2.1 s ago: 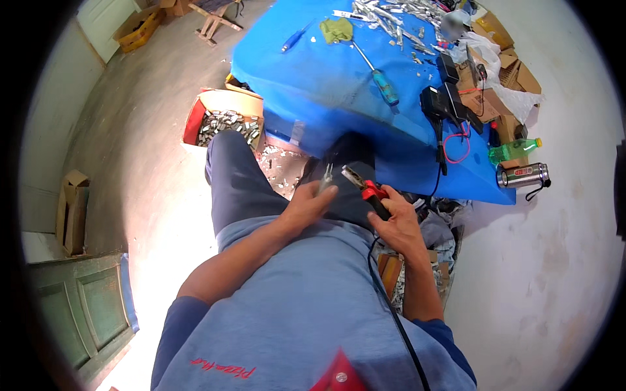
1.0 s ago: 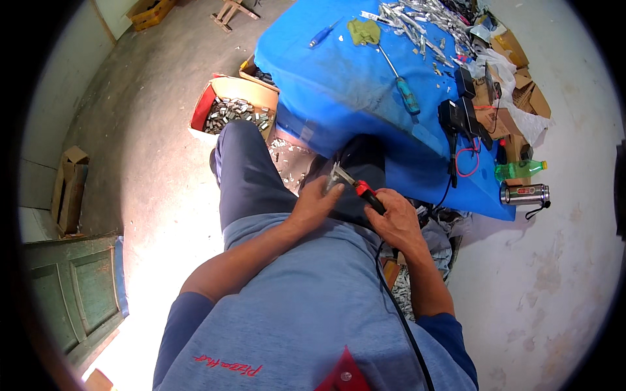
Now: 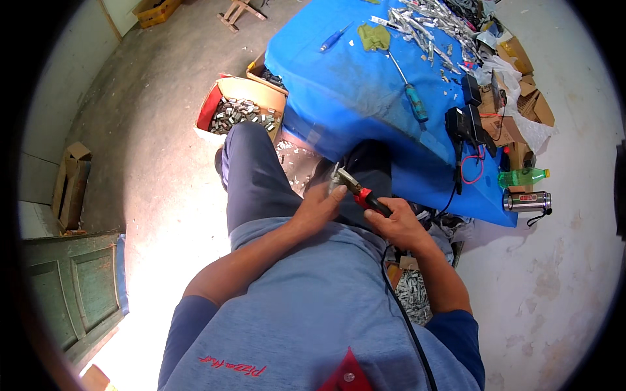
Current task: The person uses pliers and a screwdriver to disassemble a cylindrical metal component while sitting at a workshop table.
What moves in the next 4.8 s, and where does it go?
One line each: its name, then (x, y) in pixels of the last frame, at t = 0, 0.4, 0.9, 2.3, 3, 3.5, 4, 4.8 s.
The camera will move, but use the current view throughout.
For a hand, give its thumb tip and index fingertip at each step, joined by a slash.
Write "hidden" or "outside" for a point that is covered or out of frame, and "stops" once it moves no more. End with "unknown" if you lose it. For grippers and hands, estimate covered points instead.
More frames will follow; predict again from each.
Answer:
red and black pliers: (364, 197) (370, 202) (372, 191) (364, 190) (375, 187) (371, 194) (368, 182) (351, 189)
small cylindrical metal component: (335, 181) (344, 177) (339, 179) (332, 185) (340, 187) (340, 177) (325, 159) (327, 164)
left hand: (345, 184)/(343, 198) (343, 183)/(338, 214) (341, 187)/(331, 212) (342, 197)/(326, 211) (347, 204)/(344, 205) (346, 175)/(339, 177) (340, 158)/(329, 161) (333, 169)/(326, 168)
right hand: (366, 214)/(373, 220) (383, 216)/(361, 215) (375, 211)/(369, 197) (372, 213)/(372, 198) (386, 208)/(391, 194) (371, 218)/(376, 223) (368, 204)/(369, 197) (352, 209)/(358, 212)

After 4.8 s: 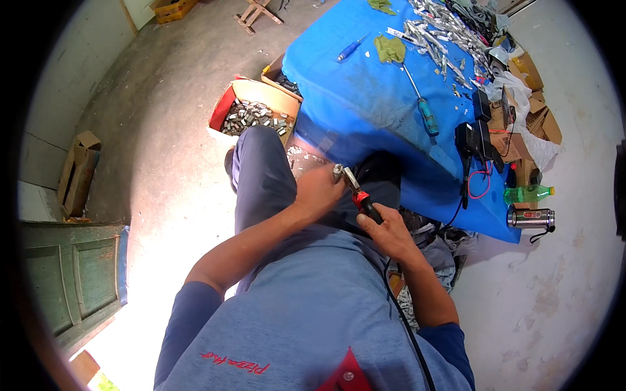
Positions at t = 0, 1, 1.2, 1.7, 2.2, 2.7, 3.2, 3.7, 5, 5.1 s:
red and black pliers: (360, 198) (367, 199) (367, 199) (366, 201) (367, 199) (375, 195) (387, 194) (367, 211) stops
small cylindrical metal component: (337, 172) (339, 179) (340, 178) (341, 177) (339, 181) (342, 184) (335, 187) stops
left hand: (343, 177)/(337, 176) (346, 183)/(340, 184) (346, 184)/(341, 185) (347, 184)/(340, 183) (348, 186)/(337, 186) (355, 187)/(355, 189) (351, 191)/(342, 202) (352, 192)/(344, 202) (348, 197)/(347, 198) (346, 196)/(347, 196)
right hand: (360, 218)/(366, 221) (366, 220)/(374, 206) (368, 221)/(375, 207) (366, 221)/(374, 215) (372, 216)/(385, 220) (386, 212)/(389, 209) (391, 218)/(397, 215) (374, 232)/(379, 227) (376, 226)/(378, 235) (374, 225)/(376, 236)

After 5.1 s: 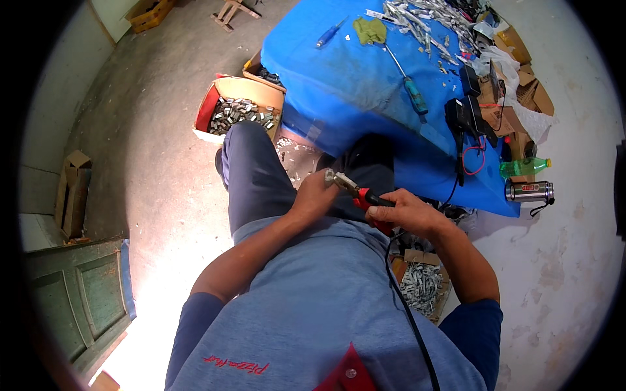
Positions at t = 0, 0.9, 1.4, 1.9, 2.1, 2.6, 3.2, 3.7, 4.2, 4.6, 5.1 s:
left hand: (339, 183)/(340, 183) (341, 181)/(344, 184) (342, 178)/(340, 186) (340, 182)/(341, 185) (339, 182)/(341, 184) (337, 181)/(336, 181) (342, 181)/(343, 183) (349, 189)/(343, 196) (341, 185)/(331, 196) (343, 190)/(333, 200) (345, 193)/(336, 203)
right hand: (369, 211)/(373, 221) (368, 212)/(375, 226) (368, 212)/(376, 225) (369, 216)/(377, 211) (368, 219)/(376, 211) (366, 219)/(374, 208) (371, 208)/(375, 194) (375, 209)/(377, 193) (376, 217)/(379, 216) (381, 212)/(385, 203) (376, 214)/(380, 201)

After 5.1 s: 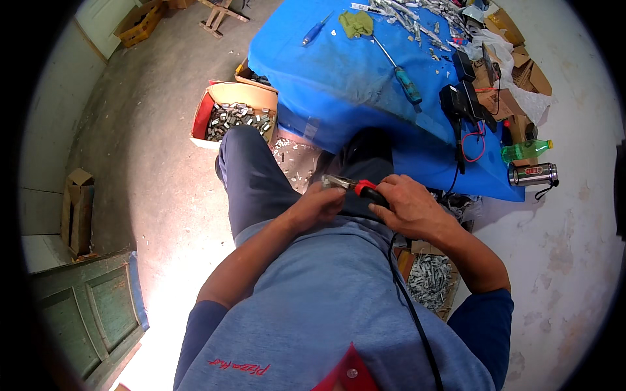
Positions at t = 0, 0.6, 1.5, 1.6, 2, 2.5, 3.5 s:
red and black pliers: (363, 189) (363, 168) (364, 192) (365, 191) (369, 194) (364, 197) (361, 196)
left hand: (343, 190)/(334, 200) (347, 190)/(337, 200) (345, 191)/(330, 204) (346, 193)/(332, 206) (350, 202)/(344, 207) (343, 197)/(343, 203) (341, 188)/(336, 198)
right hand: (375, 208)/(379, 195) (378, 188)/(387, 180) (379, 211)/(390, 210) (380, 211)/(392, 210) (382, 208)/(394, 208) (379, 215)/(394, 216) (374, 215)/(389, 215)

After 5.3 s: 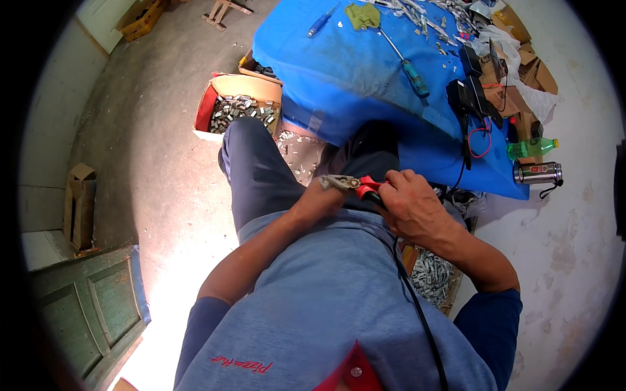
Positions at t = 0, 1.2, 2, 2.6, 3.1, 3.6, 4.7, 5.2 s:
red and black pliers: (366, 187) (366, 189) (378, 191) (369, 189) (371, 191) (363, 195) (379, 205) (377, 202)
small cylindrical metal component: (325, 183) (330, 185) (329, 187) (335, 191) (331, 190) (331, 191) stops
left hand: (349, 187)/(343, 196) (352, 189)/(355, 193) (356, 194)/(341, 206) (362, 203)/(348, 208) (357, 201)/(344, 209) (363, 208)/(354, 212) (357, 202)/(352, 209) (356, 195)/(351, 205)
right hand: (382, 207)/(387, 196) (381, 212)/(382, 197) (393, 214)/(390, 196) (386, 212)/(384, 195) (389, 214)/(386, 197) (379, 215)/(378, 199) (392, 225)/(395, 221) (388, 224)/(396, 221)

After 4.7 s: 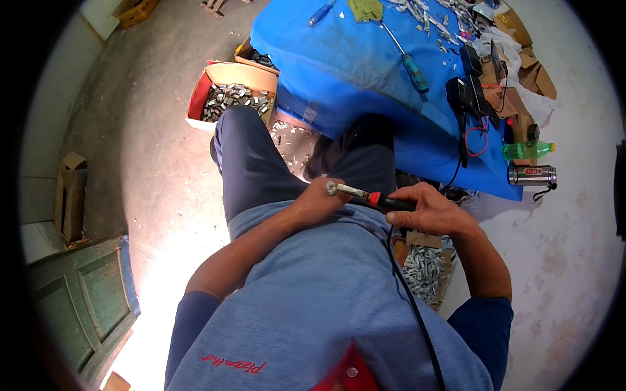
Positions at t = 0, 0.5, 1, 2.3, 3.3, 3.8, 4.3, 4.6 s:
red and black pliers: (375, 199) (372, 196) (371, 202) (366, 199) (369, 201) (367, 203) (368, 211) (387, 199)
small cylindrical metal component: (332, 188) (330, 185) (331, 180) (332, 178) (333, 182) (332, 182) (349, 186) (338, 179)
left hand: (351, 196)/(346, 202) (351, 188)/(345, 198) (349, 181)/(341, 194) (345, 185)/(346, 185) (339, 188)/(345, 186) (340, 187)/(343, 187) (359, 188)/(348, 195) (353, 182)/(340, 196)
right hand: (387, 221)/(391, 216) (384, 219)/(391, 216) (384, 218)/(380, 217) (383, 201)/(367, 208) (386, 198)/(370, 210) (383, 203)/(368, 211) (381, 222)/(365, 222) (392, 224)/(379, 211)

